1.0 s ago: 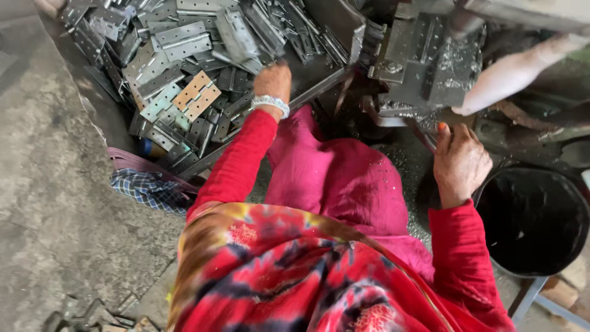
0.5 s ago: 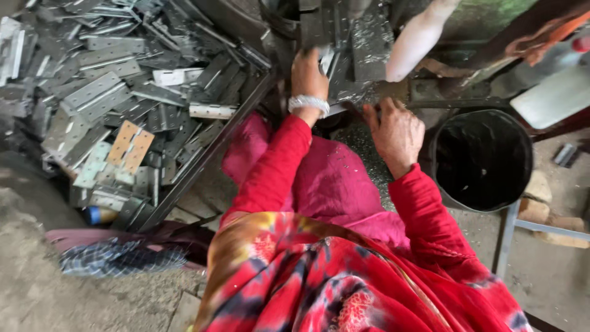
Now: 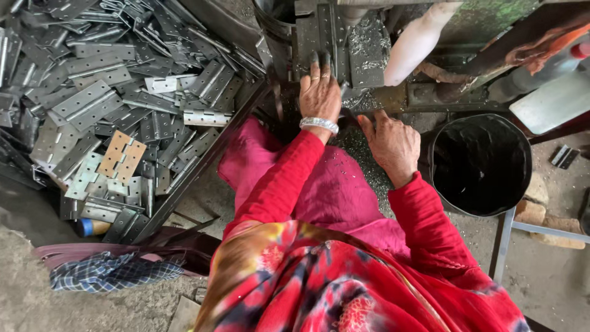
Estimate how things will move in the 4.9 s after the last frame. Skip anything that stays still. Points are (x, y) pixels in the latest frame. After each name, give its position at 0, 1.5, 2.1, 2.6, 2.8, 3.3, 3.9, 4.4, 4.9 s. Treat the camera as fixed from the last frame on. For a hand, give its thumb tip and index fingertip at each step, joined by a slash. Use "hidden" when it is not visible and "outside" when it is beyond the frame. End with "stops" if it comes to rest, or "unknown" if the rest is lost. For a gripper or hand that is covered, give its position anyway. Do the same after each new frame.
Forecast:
grey steel hinge: (327, 44) (329, 43) (325, 72) (332, 50) (329, 64) (330, 48) (332, 39) (327, 30) (326, 35)
bent metal lever handle: (354, 118) (355, 126) (362, 131) (365, 130) (361, 124) (357, 137) (361, 129) (356, 128) (357, 132)
left hand: (345, 81)/(330, 67) (352, 75)/(326, 58) (322, 98)/(328, 73) (345, 75)/(343, 74) (329, 99)/(329, 85) (346, 80)/(330, 69) (340, 68)/(330, 55) (352, 68)/(327, 42) (352, 75)/(322, 56)
right hand: (363, 117)/(379, 123) (369, 131)/(378, 146) (374, 111)/(382, 112) (376, 107)/(382, 113) (374, 106)/(383, 109) (366, 141)/(379, 151) (366, 137)/(378, 157) (365, 137)/(373, 154) (370, 140)/(377, 153)

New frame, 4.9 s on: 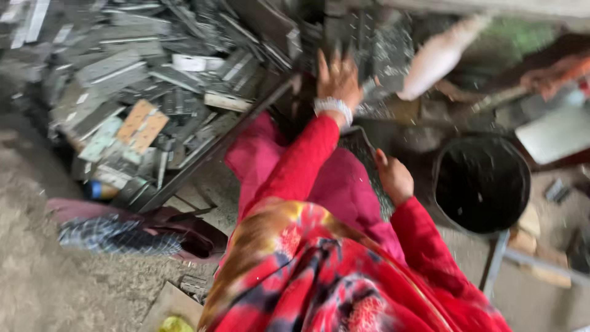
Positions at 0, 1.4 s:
bent metal lever handle: (368, 142) (373, 130)
grey steel hinge: (238, 67) (353, 53)
left hand: (374, 86)/(348, 63) (353, 97)/(344, 86)
right hand: (379, 151)/(384, 166) (388, 114)/(396, 129)

